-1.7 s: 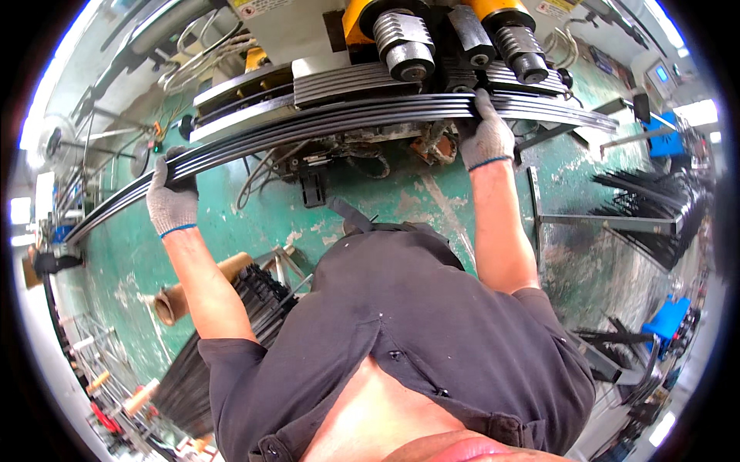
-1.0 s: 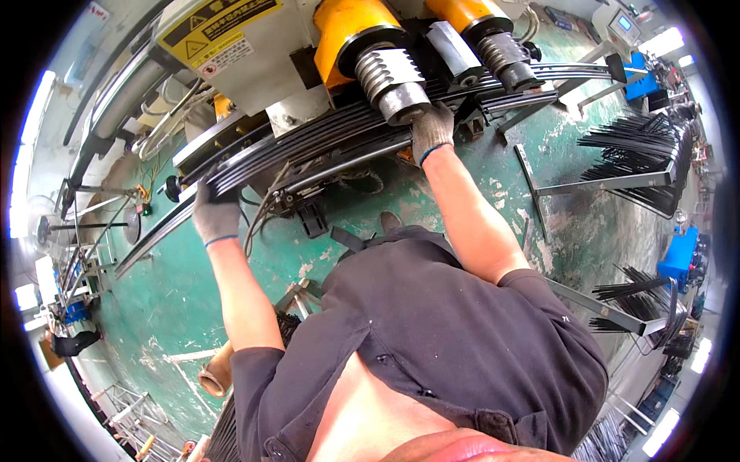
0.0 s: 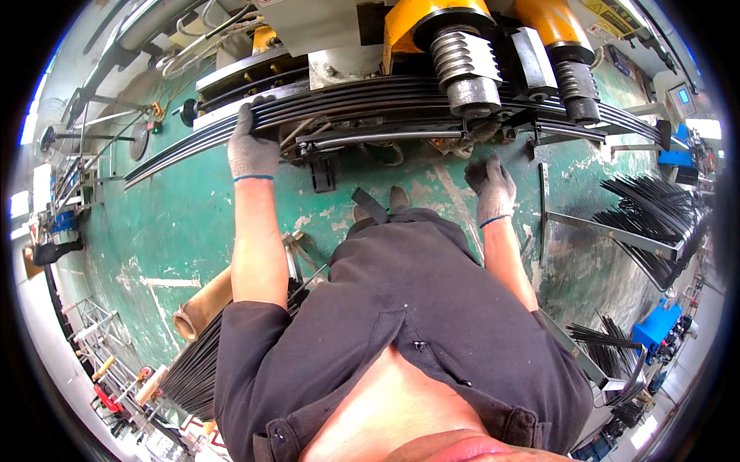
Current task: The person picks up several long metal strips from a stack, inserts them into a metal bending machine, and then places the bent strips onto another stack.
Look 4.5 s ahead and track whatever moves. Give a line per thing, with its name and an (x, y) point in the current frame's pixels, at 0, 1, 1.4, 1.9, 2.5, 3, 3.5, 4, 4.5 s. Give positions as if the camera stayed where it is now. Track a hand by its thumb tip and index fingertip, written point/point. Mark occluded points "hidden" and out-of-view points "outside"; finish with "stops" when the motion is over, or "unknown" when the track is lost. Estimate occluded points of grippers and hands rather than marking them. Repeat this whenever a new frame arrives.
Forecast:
bundle of long black metal strips: (387, 95) (338, 103) (312, 104) (373, 89) (410, 92) (410, 92) (410, 92) (410, 92) (485, 75)
single thin black metal strip: hidden (309, 285) (309, 285) (309, 285) (345, 253) hidden hidden hidden hidden
left hand: (239, 109)/(255, 98) (157, 160)/(167, 146) (128, 185)/(138, 175) (122, 185)/(129, 172) (333, 184)/(335, 180) (326, 205)/(328, 202) (336, 185)/(339, 179) (276, 173)/(289, 158) (208, 121)/(234, 109)
right hand: (495, 157)/(484, 160) (491, 179)/(486, 182) (492, 264)/(495, 260) (495, 241)/(496, 236) (367, 250)/(366, 241) (442, 197)/(445, 188) (470, 196)/(473, 191) (486, 163)/(482, 157) (523, 128)/(517, 114)

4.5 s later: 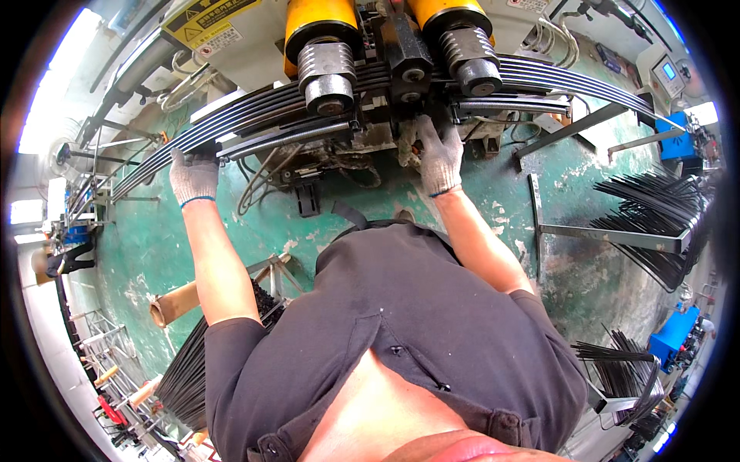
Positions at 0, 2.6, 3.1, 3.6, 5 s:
bundle of long black metal strips: (376, 76) (372, 78) (371, 79) (373, 88) (421, 115)
right hand: (427, 117)/(426, 106) (433, 56)/(438, 48) (435, 56)/(437, 49) (424, 74)/(419, 67) (440, 96)/(447, 87)

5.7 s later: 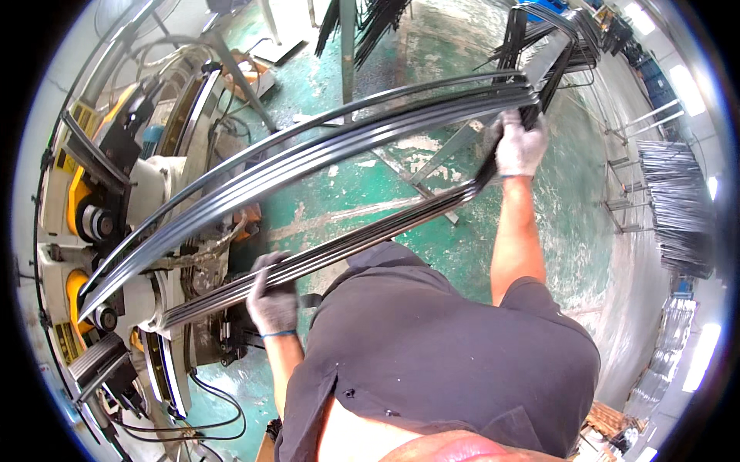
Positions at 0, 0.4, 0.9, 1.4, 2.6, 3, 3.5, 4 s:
bundle of long black metal strips: (499, 150) (559, 103) (566, 69) hidden hidden hidden hidden hidden
bundle of long black metal strips: hidden hidden hidden hidden hidden outside outside (304, 403)
left hand: (260, 271)/(266, 255) (357, 208)/(359, 201) (363, 242)/(360, 240) (355, 380)/(351, 377) outside (363, 456)/(363, 456) (346, 448)/(344, 443) (314, 441)/(312, 439)
right hand: (510, 104)/(508, 112) (556, 77)/(559, 76) (503, 61)/(504, 58) (313, 234)/(307, 225) (315, 432)/(299, 436) (307, 439)/(302, 436) (309, 440)/(298, 428) (256, 308)/(247, 303)

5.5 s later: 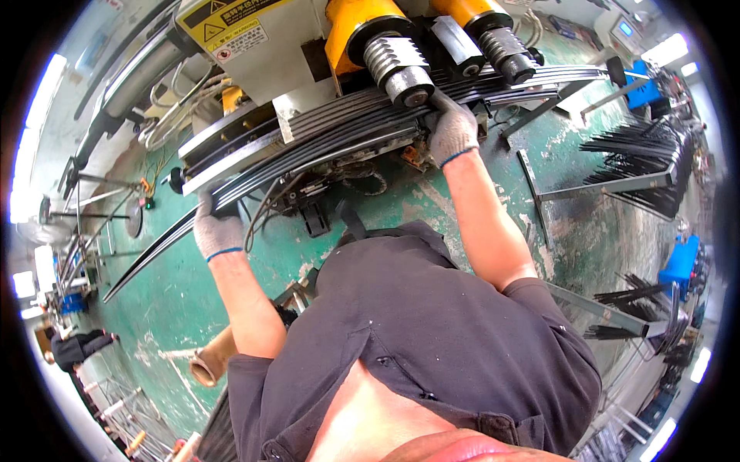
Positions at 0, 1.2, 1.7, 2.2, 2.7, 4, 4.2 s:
bundle of long black metal strips: (370, 124) (363, 106) (336, 113) (338, 113) (259, 143) (182, 189) (202, 171)
left hand: (201, 193)/(214, 182) (207, 168)/(218, 155) (193, 183)/(199, 168) (237, 154)/(247, 146) (158, 223)/(165, 207) (127, 247)/(134, 233) (140, 249)/(145, 239)
right hand: (434, 92)/(433, 87) (417, 105)/(415, 101) (449, 114)/(438, 117) (442, 122)/(434, 125) (457, 160)/(454, 161) (445, 195)/(445, 198) (455, 207)/(453, 211)

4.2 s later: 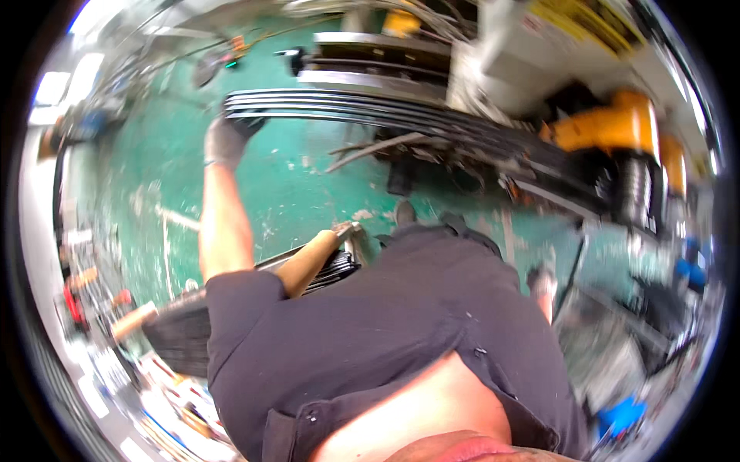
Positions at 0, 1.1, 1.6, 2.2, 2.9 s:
bundle of long black metal strips: (503, 139) (627, 196) (627, 196) (627, 196) (635, 203)
left hand: (232, 110)/(243, 102) (470, 201)/(470, 188) (465, 193)/(470, 185) (431, 145)/(445, 136) (593, 72)/(539, 48)
right hand: (542, 264)/(537, 265) (571, 235)/(568, 239) (548, 283)/(542, 288) (592, 245)/(587, 242) (628, 225)/(626, 212)

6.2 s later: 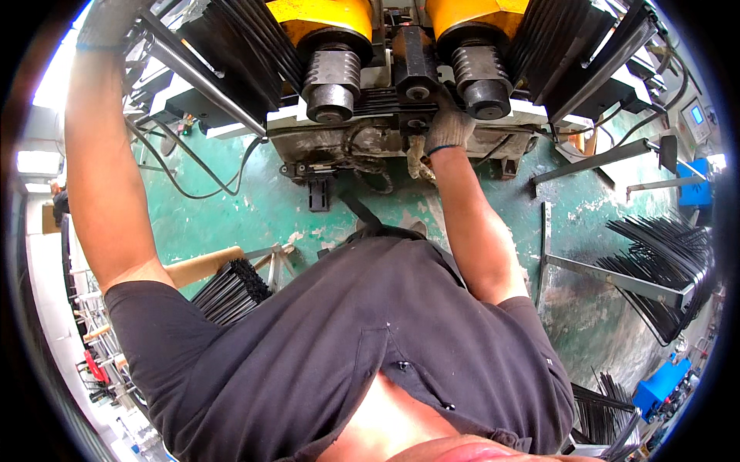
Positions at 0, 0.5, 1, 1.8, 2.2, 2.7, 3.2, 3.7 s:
bundle of long black metal strips: (378, 102) (364, 104) (413, 168) outside (580, 455) hidden hidden hidden
right hand: (437, 89)/(442, 82) (428, 90)/(436, 80) (457, 156)/(464, 145) (566, 458)/(565, 460) (590, 449)/(589, 449) (512, 373)/(516, 369) (336, 311)/(332, 293) (251, 308)/(242, 296)

